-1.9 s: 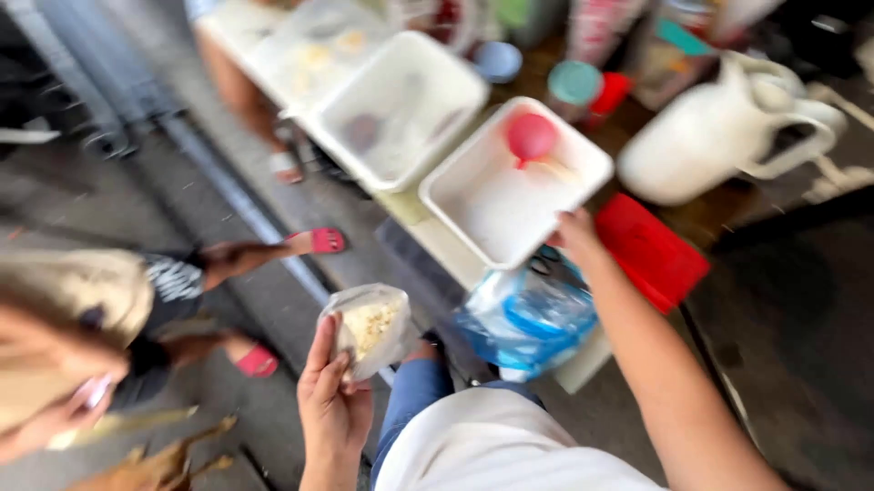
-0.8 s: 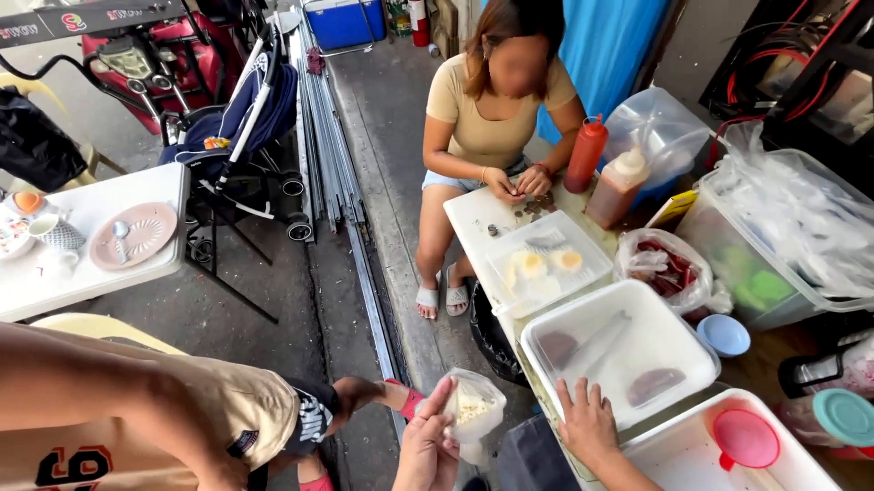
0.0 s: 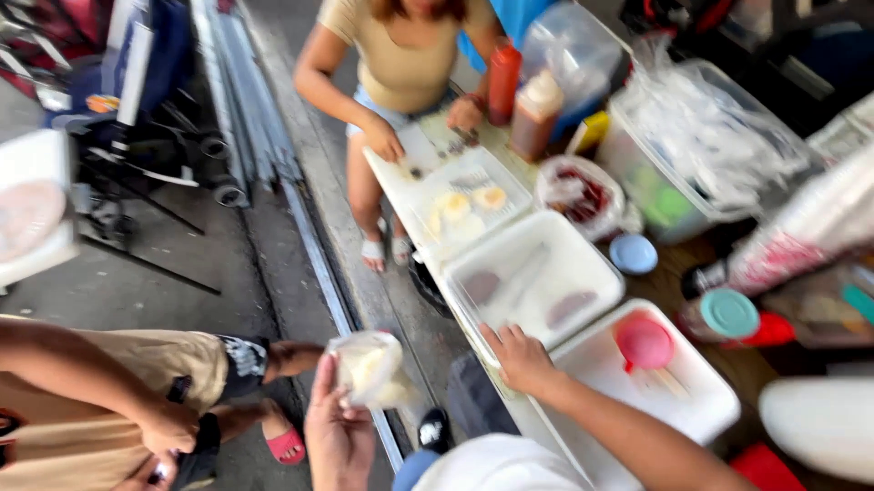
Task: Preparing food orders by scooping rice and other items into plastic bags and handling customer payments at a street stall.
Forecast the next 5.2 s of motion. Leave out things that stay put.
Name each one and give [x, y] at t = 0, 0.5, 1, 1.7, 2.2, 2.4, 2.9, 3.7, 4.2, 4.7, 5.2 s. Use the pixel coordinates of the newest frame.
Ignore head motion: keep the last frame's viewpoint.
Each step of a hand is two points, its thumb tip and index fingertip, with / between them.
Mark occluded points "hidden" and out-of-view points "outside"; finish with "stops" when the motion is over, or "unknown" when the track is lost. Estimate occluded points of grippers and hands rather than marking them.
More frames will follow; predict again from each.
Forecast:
small plastic bag of rice: [369, 370] [381, 358] [400, 369] [384, 349] [404, 362] [401, 354] [437, 319] [537, 386] [432, 386] [368, 416] [391, 386]
clear plastic tub lid: [534, 282] [641, 206] [660, 208] [660, 208] [660, 208] [660, 208] [660, 208] [660, 208] [660, 208] [650, 207] [538, 261]
metal tongs: [522, 277] [522, 277] [515, 271] [529, 279] [507, 284] [488, 283] [533, 260] [544, 374] [526, 295] [510, 282] [510, 282]
round slice of fried meat: [479, 286] [479, 286] [479, 286] [479, 286] [479, 286] [467, 284] [511, 243] [536, 392] [432, 387] [359, 417] [382, 386]
left hand: [351, 389]/[328, 353] [355, 376]/[338, 346] [379, 393]/[360, 364] [371, 377]/[349, 348] [387, 385]/[369, 355] [384, 379]/[365, 348] [429, 333]/[414, 299] [525, 387]/[520, 337] [430, 406]/[409, 367] [347, 440]/[322, 406] [366, 411]/[342, 373]
right hand: [501, 370]/[482, 326] [705, 236]/[721, 208] [541, 265]/[533, 262] [549, 282]/[551, 282] [524, 288]/[523, 287] [503, 293]/[509, 298] [556, 294]/[549, 283] [563, 374]/[563, 353] [549, 310]/[545, 293] [734, 203]/[750, 177] [511, 299]/[518, 260]

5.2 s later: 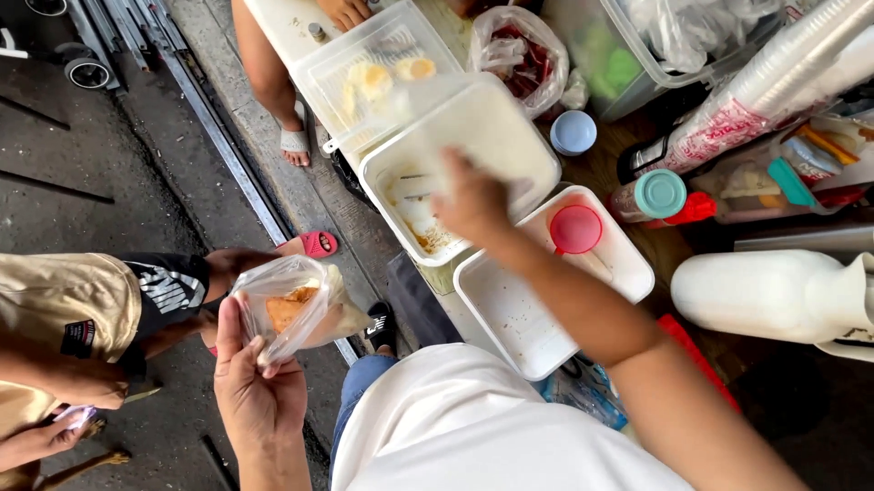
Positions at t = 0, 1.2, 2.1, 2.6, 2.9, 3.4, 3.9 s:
small plastic bag of rice: [294, 308] [518, 312] [195, 183] [175, 95] [185, 95] [200, 106] [211, 107]
clear plastic tub lid: [471, 150] [456, 165] stops
round slice of fried meat: [288, 307] [539, 310] [188, 181] [179, 86] [181, 83] [193, 91] [204, 90]
clear box with hinged lid: [377, 75] [377, 75] [377, 75] [383, 52] [400, 43] [403, 31] [403, 31]
left hand: [262, 341]/[229, 300] [495, 330]/[504, 281] [158, 211]/[127, 169] [89, 84]/[110, 71] [141, 107]/[129, 79] [157, 116]/[144, 96] [178, 120]/[168, 95]
right hand: [437, 197]/[444, 149] [575, 360]/[544, 353] [314, 129]/[303, 94] [325, 80]/[316, 38] outside [330, 125]/[357, 110] [361, 131]/[390, 115]

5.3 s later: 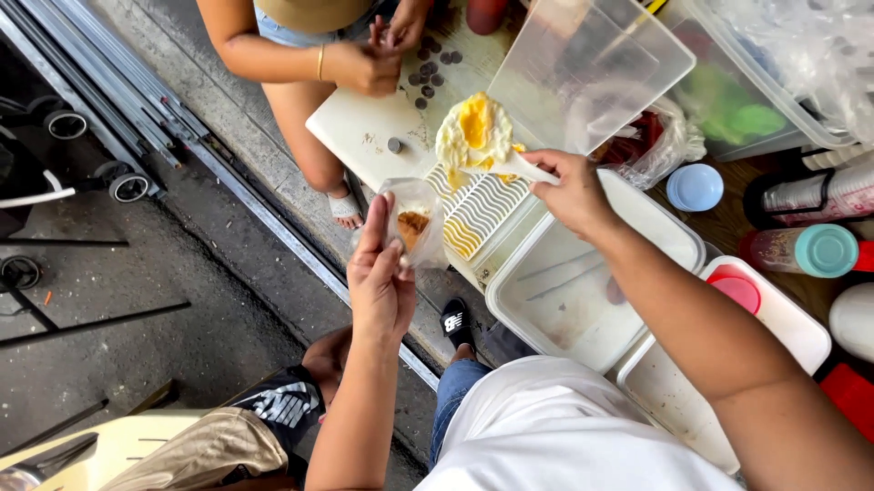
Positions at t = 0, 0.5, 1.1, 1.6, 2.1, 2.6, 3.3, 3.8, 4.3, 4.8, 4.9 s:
small plastic bag of rice: [412, 225] [479, 214] [471, 244] [401, 269] [433, 287] [749, 410] [784, 476] outside [795, 466] outside outside
white plastic rice paddle: [508, 164] [546, 197] [517, 190] [498, 186] [463, 196] stops
fried egg: [474, 132] [501, 187] [475, 251] [403, 274] [449, 284] [812, 439] hidden hidden hidden hidden hidden
left hand: [401, 244]/[375, 201] [473, 216]/[445, 159] [472, 256]/[453, 199] [389, 293]/[361, 245] [438, 311]/[415, 255] [794, 463]/[812, 392] [791, 462]/[809, 444] [844, 489]/outside outside/[842, 462] outside outside
right hand: [529, 187]/[519, 155] [588, 212]/[563, 190] [499, 230]/[500, 236] [540, 197]/[531, 197] [512, 289]/[489, 302] [821, 462]/[817, 474] outside outside outside outside outside

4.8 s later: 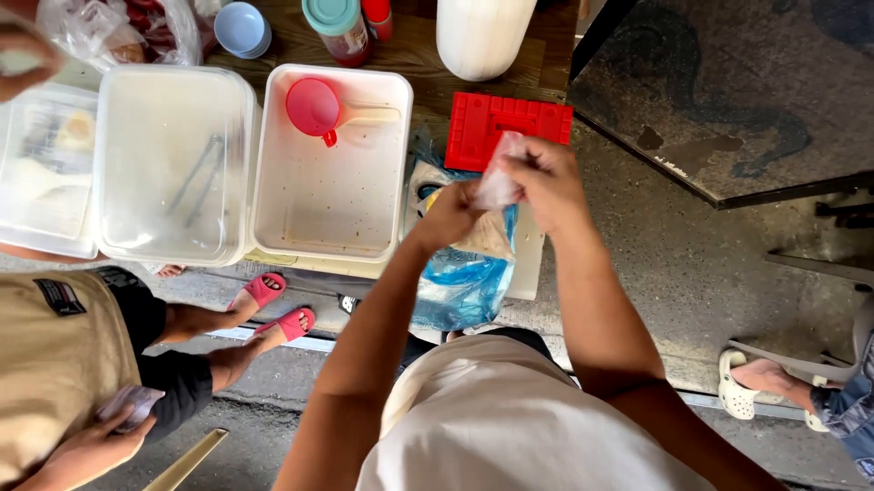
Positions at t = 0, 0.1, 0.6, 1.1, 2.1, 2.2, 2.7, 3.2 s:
small plastic bag of rice: [486, 222] [496, 219] [826, 263] [465, 219] [457, 209] stops
left hand: [497, 209]/[500, 205] [491, 201]/[503, 208] [692, 268]/[702, 277] [469, 222]/[475, 195] [463, 196]/[461, 170] [462, 191]/[460, 168] [446, 170]/[443, 164] [430, 305]/[440, 291]
right hand: [498, 159]/[500, 159] [528, 156]/[535, 158] [622, 216]/[624, 222] [488, 202]/[479, 214] [468, 193]/[463, 193] [470, 188]/[466, 188] [460, 187]/[460, 171] [460, 327]/[462, 333]

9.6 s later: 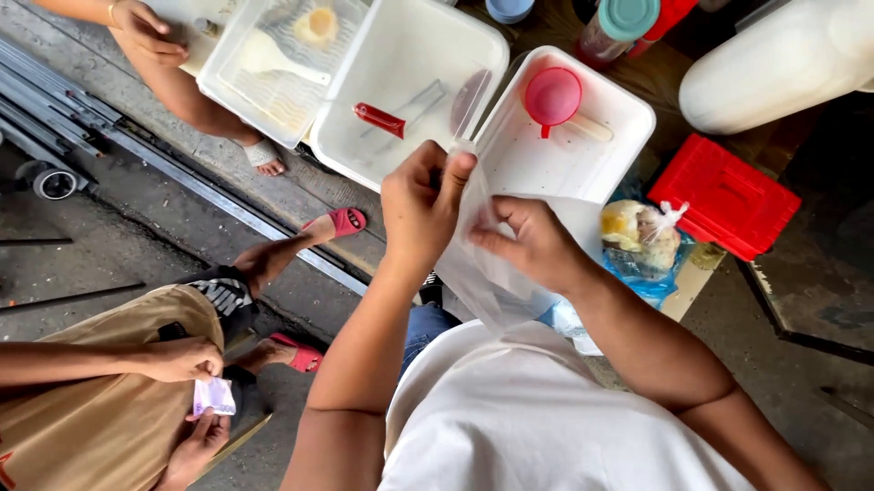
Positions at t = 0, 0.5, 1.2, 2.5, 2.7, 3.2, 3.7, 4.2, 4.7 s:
translucent plastic carrier bag: [498, 259] [504, 176] [530, 202] [615, 210] [628, 216] [625, 223] [596, 296] [606, 342] [520, 276]
left hand: [464, 153]/[443, 182] [519, 228]/[496, 200] [494, 233]/[500, 243] [590, 265]/[579, 269] [608, 272]/[588, 273] [614, 278]/[604, 283] [541, 310]/[543, 278] [525, 392]/[544, 392] [477, 343]/[484, 307]
right hand: [471, 242]/[471, 221] [499, 228]/[508, 218] [544, 254]/[533, 241] [629, 262]/[625, 269] [639, 278]/[635, 282] [658, 274]/[653, 285] [662, 247]/[668, 253] [657, 313]/[648, 303] [649, 213]/[647, 224]

